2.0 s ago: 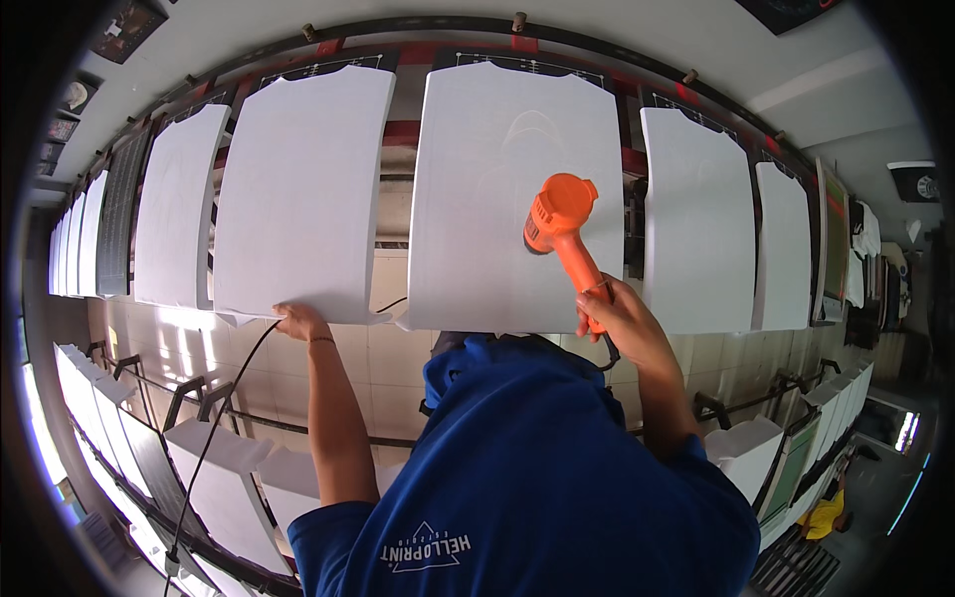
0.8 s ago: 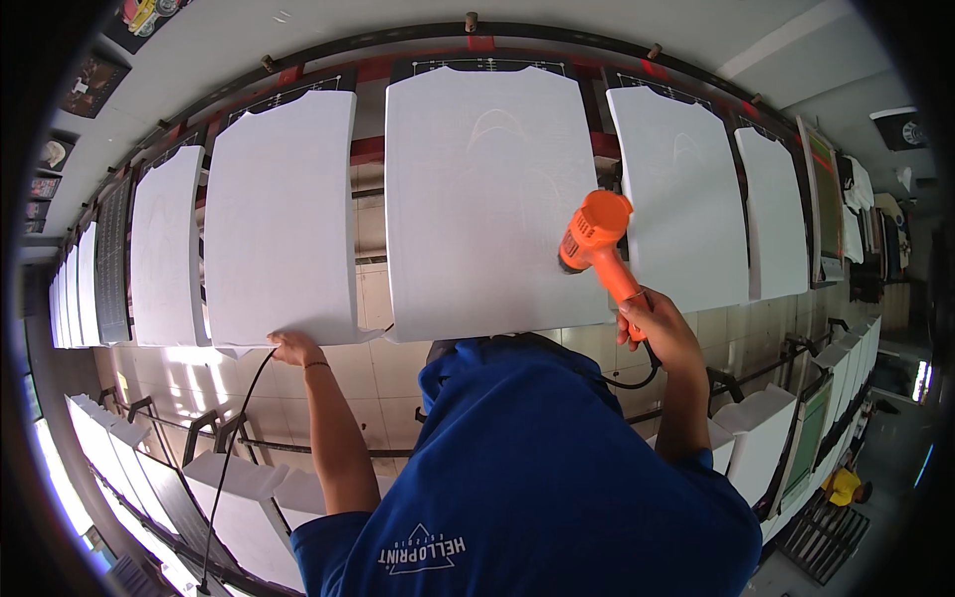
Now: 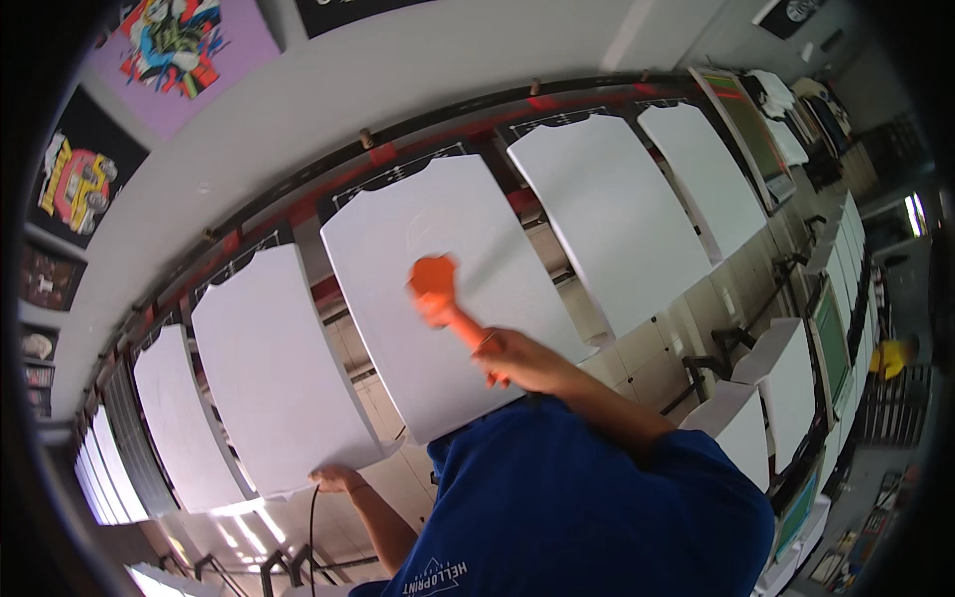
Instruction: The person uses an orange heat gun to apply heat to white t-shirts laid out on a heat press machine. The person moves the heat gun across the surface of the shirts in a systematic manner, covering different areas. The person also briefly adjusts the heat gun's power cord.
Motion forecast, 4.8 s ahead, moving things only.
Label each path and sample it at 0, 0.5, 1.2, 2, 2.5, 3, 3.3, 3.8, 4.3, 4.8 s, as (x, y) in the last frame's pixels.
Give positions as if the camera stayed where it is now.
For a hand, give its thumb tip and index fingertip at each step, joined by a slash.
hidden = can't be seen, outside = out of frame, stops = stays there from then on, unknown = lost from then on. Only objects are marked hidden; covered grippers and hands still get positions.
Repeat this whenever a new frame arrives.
orange heat gun: (439, 298) (499, 263) (665, 162) (607, 121) (612, 135) (600, 133) (583, 126) (609, 154) (618, 159) (621, 117)
black power cord: (316, 493) (314, 488) (478, 492) (481, 438) stops
left hand: (309, 465)/(316, 461) (308, 461)/(318, 461) (481, 475)/(481, 470) (472, 412)/(481, 404) stops
right hand: (475, 360)/(473, 357) (532, 324)/(529, 317) (687, 190)/(673, 199) (629, 138)/(629, 152) (639, 154)/(638, 163) (629, 158)/(628, 168) (612, 150)/(612, 160) (639, 183)/(636, 190) (650, 187)/(649, 194) (639, 147)/(636, 155)

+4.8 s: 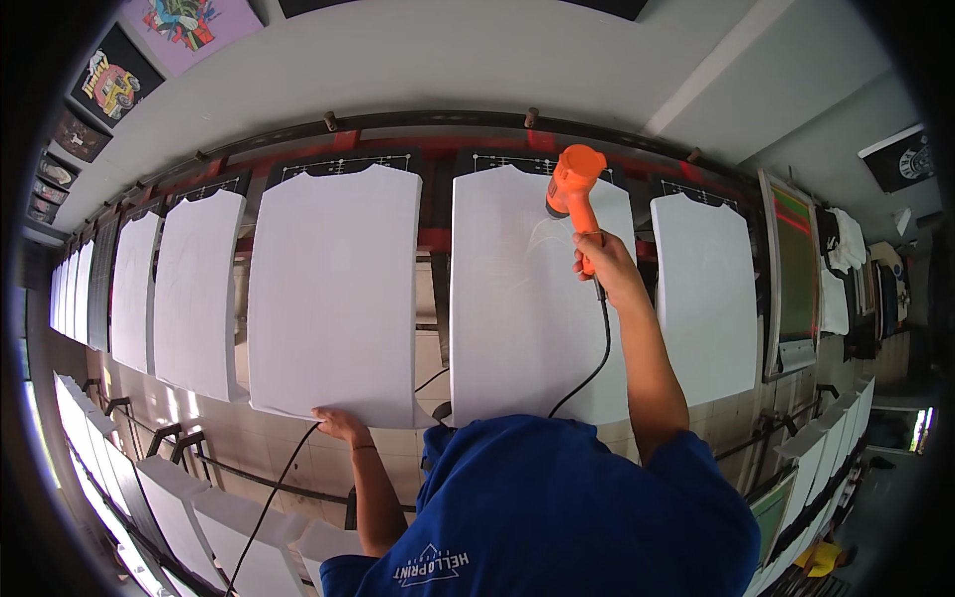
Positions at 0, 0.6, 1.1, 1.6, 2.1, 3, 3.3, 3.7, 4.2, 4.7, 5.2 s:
orange heat gun: (575, 190) (592, 214) (618, 204) (639, 205) (646, 226) (651, 263) (550, 262) (584, 272) (584, 281) (582, 290) (599, 300)
right hand: (577, 237)/(576, 246) (607, 254)/(607, 268) (618, 247)/(613, 258) (638, 237)/(632, 247) (643, 258)/(638, 271) (645, 304)/(641, 314) (569, 318)/(563, 323) (602, 325)/(597, 331) (599, 335)/(594, 339) (602, 345)/(596, 347) (612, 354)/(605, 358)

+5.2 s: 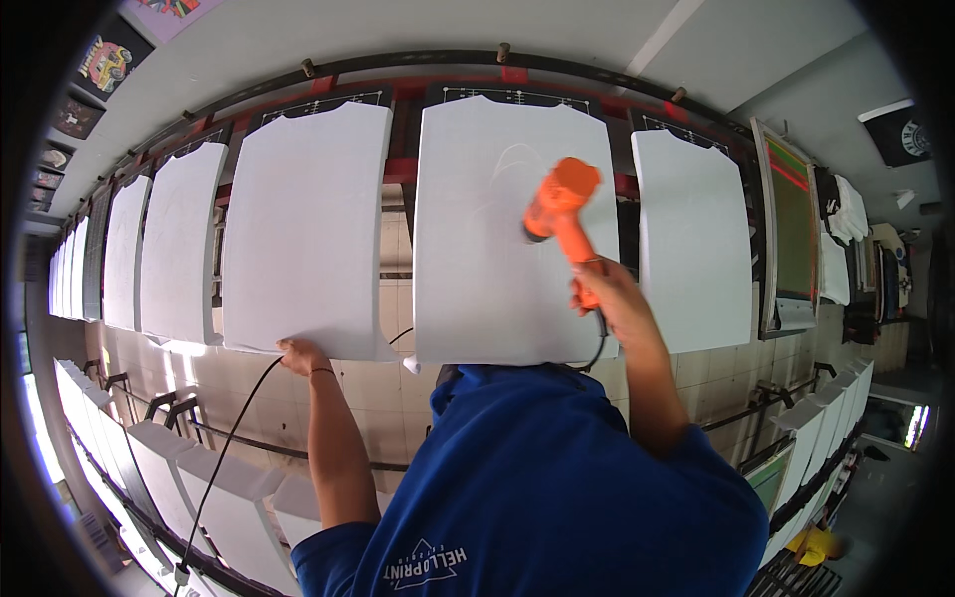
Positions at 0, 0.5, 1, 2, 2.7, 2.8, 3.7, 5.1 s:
orange heat gun: (561, 207) (541, 217) (560, 228) (513, 241) (458, 281) (474, 254) (526, 227) (594, 252)
black power cord: (275, 364) (275, 364) (274, 364) (276, 363) (296, 364) stops
left hand: (277, 339)/(292, 352) (278, 339)/(294, 351) (276, 338)/(294, 348) (280, 337)/(292, 340) (300, 334)/(312, 341) (307, 333)/(318, 340) (303, 340)/(317, 353) (301, 339)/(315, 354)
right hand: (577, 266)/(572, 275) (566, 277)/(560, 285) (572, 289)/(566, 297) (536, 301)/(533, 310) (504, 330)/(507, 335) (509, 317)/(512, 322) (556, 294)/(555, 298) (617, 318)/(614, 325)

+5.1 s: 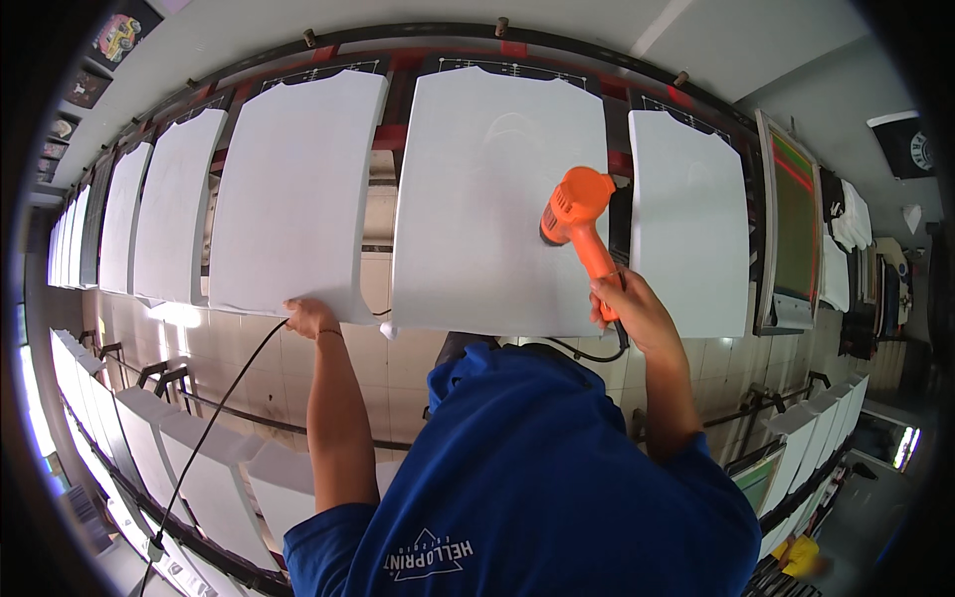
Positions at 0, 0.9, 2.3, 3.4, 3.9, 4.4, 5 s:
orange heat gun: (576, 215) (612, 254) (554, 176) (671, 230) (758, 177) (716, 128) (716, 136)
black power cord: (278, 327) (279, 330) (279, 331) (293, 355) (452, 386) (455, 363) (447, 358)
left hand: (284, 301)/(297, 318) (283, 301)/(296, 314) (286, 302)/(294, 310) (300, 330)/(312, 330) (463, 370)/(470, 374) (459, 335)/(475, 334) (448, 336)/(463, 332)
right hand: (598, 285)/(595, 294) (629, 315)/(621, 323) (559, 245)/(553, 253) (680, 296)/(668, 295) (771, 221)/(750, 217) (725, 164)/(718, 172) (727, 176)/(722, 183)

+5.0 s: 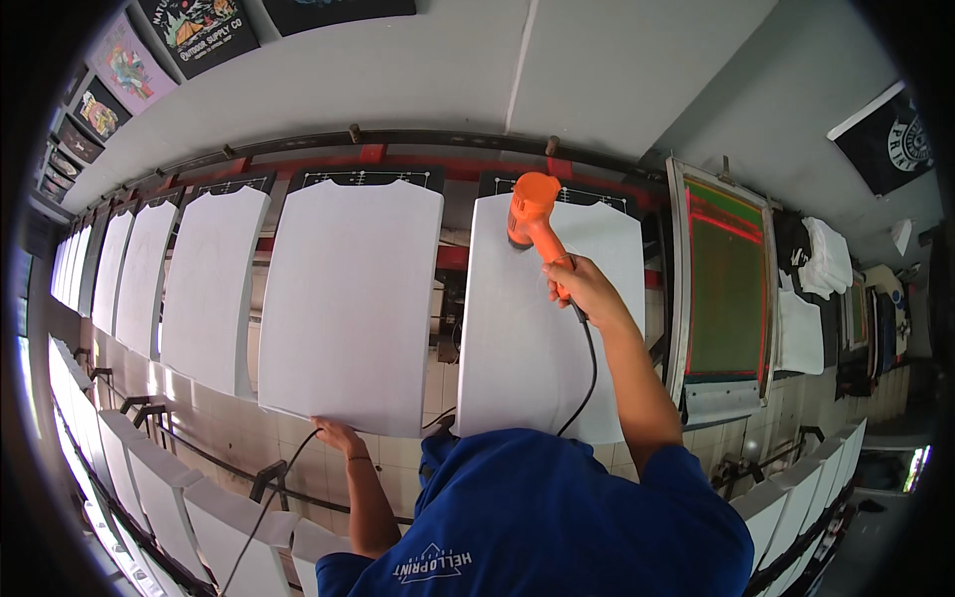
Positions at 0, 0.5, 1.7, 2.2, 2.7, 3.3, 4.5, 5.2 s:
orange heat gun: (533, 218) (550, 242) (520, 254) (567, 260) (586, 225) (618, 244) (651, 239) (659, 258)
left hand: (310, 418)/(331, 416) (329, 421)/(340, 412) (323, 412)/(331, 399) (300, 427)/(319, 418) (300, 415)/(307, 410) (304, 417)/(310, 407) (314, 419)/(325, 405) (295, 413)/(310, 402)
right hand: (546, 266)/(549, 274) (577, 278)/(578, 287) (543, 307)/(545, 312) (589, 309)/(589, 314) (601, 271)/(599, 277) (626, 288)/(624, 296) (643, 277)/(640, 284) (651, 295)/(645, 303)

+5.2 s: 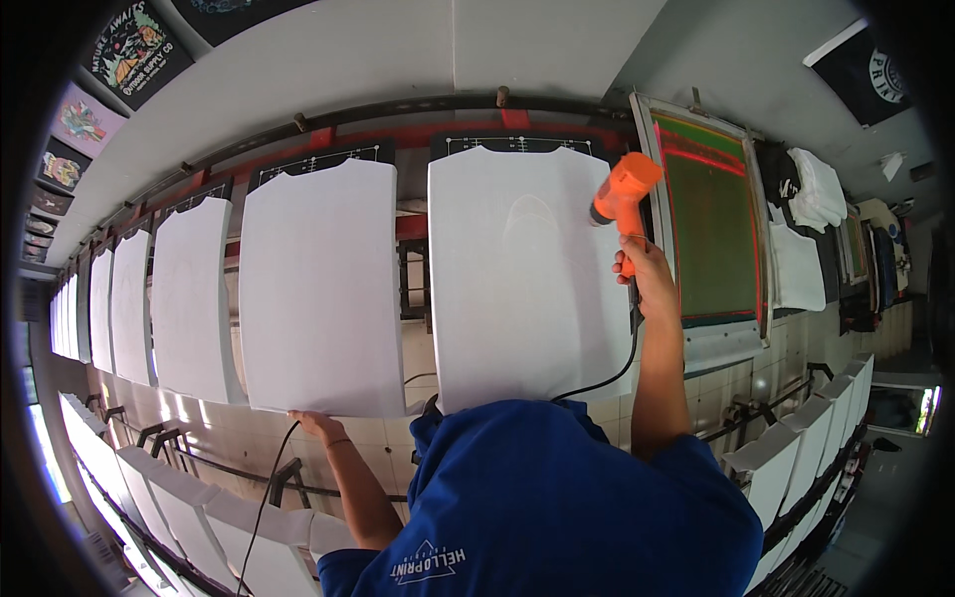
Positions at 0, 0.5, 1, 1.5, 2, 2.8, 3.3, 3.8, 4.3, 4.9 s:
orange heat gun: (625, 196) (626, 216) (634, 242) (479, 255) (635, 253) (639, 272) (490, 291) (649, 295) (475, 313) (626, 305)
right hand: (622, 237)/(618, 246) (624, 260)/(621, 269) (634, 283)/(631, 290) (513, 304)/(513, 311) (638, 301)/(633, 304) (638, 320)/(632, 324) (518, 351)/(518, 355) (644, 341)/(636, 342) (507, 372)/(506, 373) (633, 361)/(625, 364)

